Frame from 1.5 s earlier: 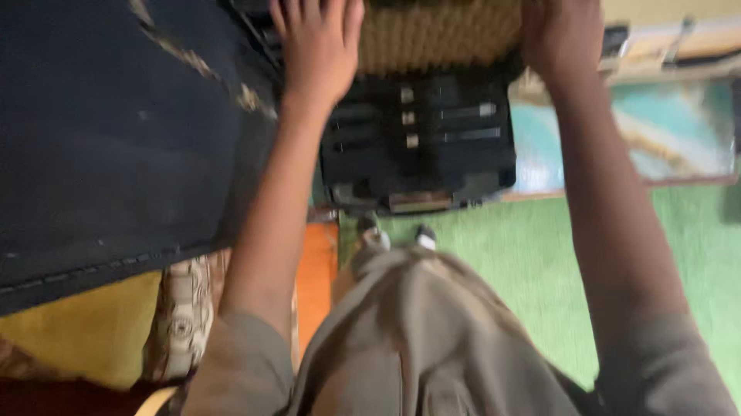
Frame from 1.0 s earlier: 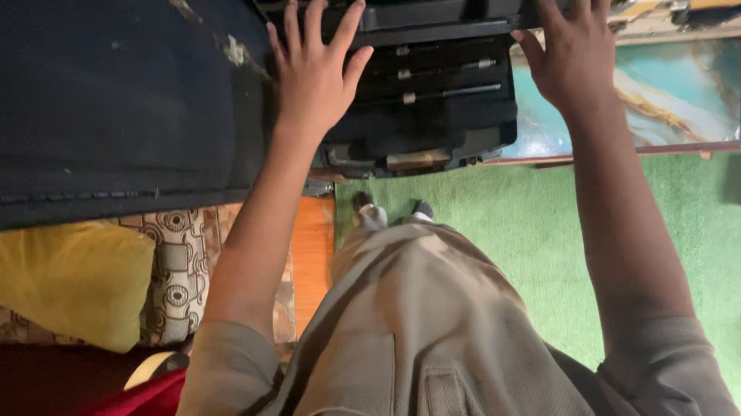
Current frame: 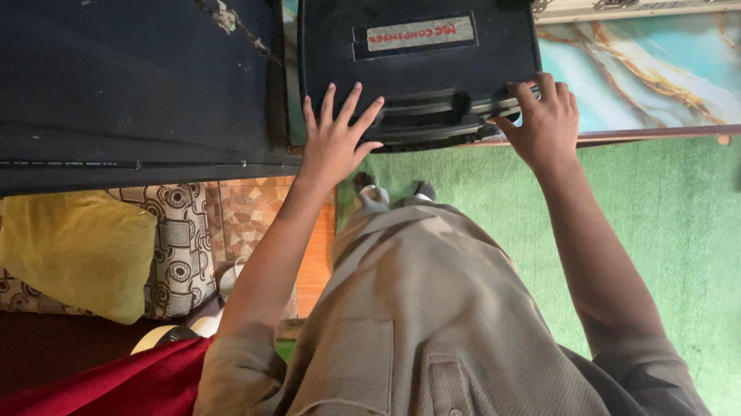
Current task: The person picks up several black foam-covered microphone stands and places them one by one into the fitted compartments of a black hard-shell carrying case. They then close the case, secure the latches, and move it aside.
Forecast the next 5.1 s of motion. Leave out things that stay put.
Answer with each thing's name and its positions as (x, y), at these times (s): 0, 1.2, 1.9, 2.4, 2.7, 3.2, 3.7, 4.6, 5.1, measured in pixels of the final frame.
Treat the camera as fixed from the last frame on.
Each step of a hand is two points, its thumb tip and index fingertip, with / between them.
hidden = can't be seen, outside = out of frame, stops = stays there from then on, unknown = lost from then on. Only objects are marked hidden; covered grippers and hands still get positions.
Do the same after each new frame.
black hard-shell microphone case: (419, 60) (408, 54) (367, 65) (374, 49) (369, 55) (389, 78) (415, 115) (436, 85) (436, 79)
left hand: (379, 146)/(382, 100) (374, 149)/(376, 131) (359, 164)/(358, 140) (360, 146)/(367, 118) (355, 137)/(357, 130) (349, 174)/(357, 150) (380, 162)/(382, 100) (456, 62)/(441, 68) (446, 54)/(435, 56)
right hand: (496, 121)/(516, 90) (487, 121)/(502, 85) (456, 113)/(461, 88) (446, 129)/(469, 83) (453, 117)/(461, 81) (473, 139)/(485, 88) (519, 132)/(538, 56) (507, 65)/(535, 13) (519, 91)/(544, 44)

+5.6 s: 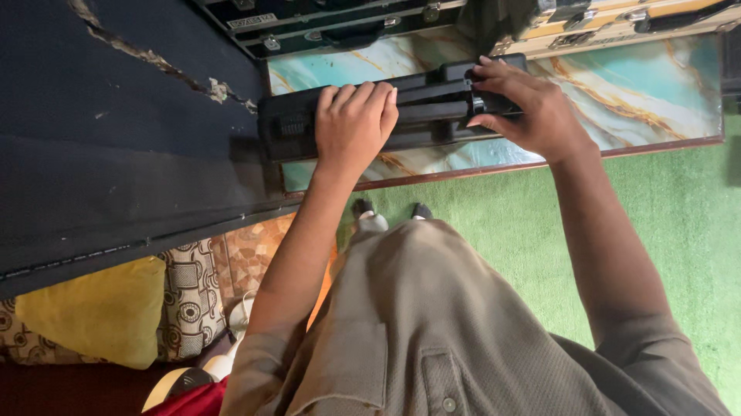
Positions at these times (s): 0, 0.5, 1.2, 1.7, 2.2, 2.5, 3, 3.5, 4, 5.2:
black hard-shell microphone case: (394, 109) (392, 116) (411, 116) (414, 118) (416, 118) (419, 119) (420, 124) (429, 125) (418, 125) (411, 131)
left hand: (391, 93)/(385, 95) (397, 96)/(386, 100) (429, 110)/(408, 97) (346, 135)/(327, 105) (340, 134)/(324, 104) (340, 135)/(325, 106) (342, 136)/(330, 107) (380, 143)/(364, 83) (460, 137)/(455, 99) (464, 126)/(443, 106)
right hand: (472, 125)/(480, 87) (476, 123)/(485, 86) (462, 126)/(474, 86) (472, 130)/(488, 94) (495, 126)/(510, 92) (513, 133)/(524, 102) (512, 135)/(519, 99) (501, 136)/(510, 101) (511, 139)/(518, 101) (502, 150)/(506, 111)

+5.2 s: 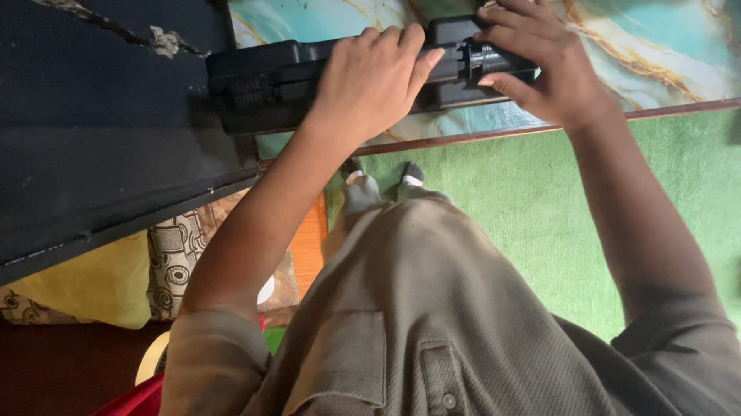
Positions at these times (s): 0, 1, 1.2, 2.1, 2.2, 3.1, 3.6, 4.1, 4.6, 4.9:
black hard-shell microphone case: (376, 74) (370, 86) (365, 91) (390, 86) (394, 88) (421, 76) (412, 80) (418, 71) (395, 77) (389, 60)
left hand: (438, 60)/(411, 37) (452, 76)/(419, 61) (442, 70)/(414, 68) (299, 123)/(279, 66) (301, 126)/(289, 78) (331, 115)/(319, 76) (340, 107)/(330, 75) (277, 60)/(276, 38) (224, 57)/(259, 55) (214, 38)/(254, 58)
right hand: (483, 86)/(487, 36) (470, 91)/(476, 47) (460, 100)/(464, 53) (445, 99)/(452, 56) (427, 105)/(436, 52) (385, 110)/(379, 65) (370, 118)/(359, 69) (548, 19)/outside (567, 11)/(528, 17) outside/(503, 8)

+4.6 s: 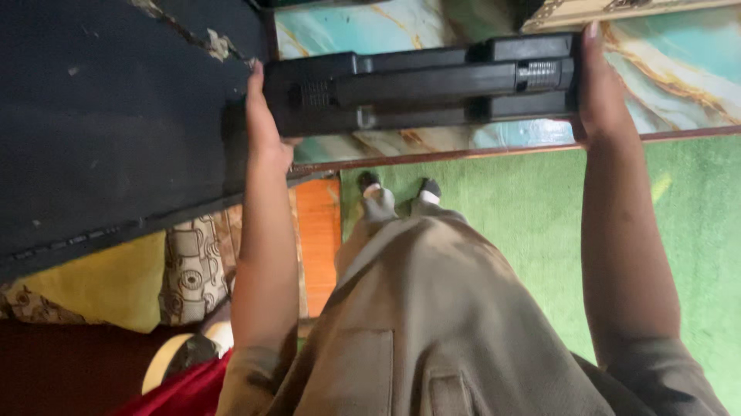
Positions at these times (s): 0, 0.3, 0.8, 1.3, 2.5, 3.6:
black hard-shell microphone case: (424, 84) (420, 68) (408, 107) (402, 25) hidden hidden
left hand: (252, 61)/(285, 59) (244, 42)/(282, 63) (254, 81)/(282, 82) (141, 149)/(89, 24) unknown
right hand: (602, 23)/(557, 26) (617, 12)/(534, 17) (560, 42)/(513, 58) outside unknown

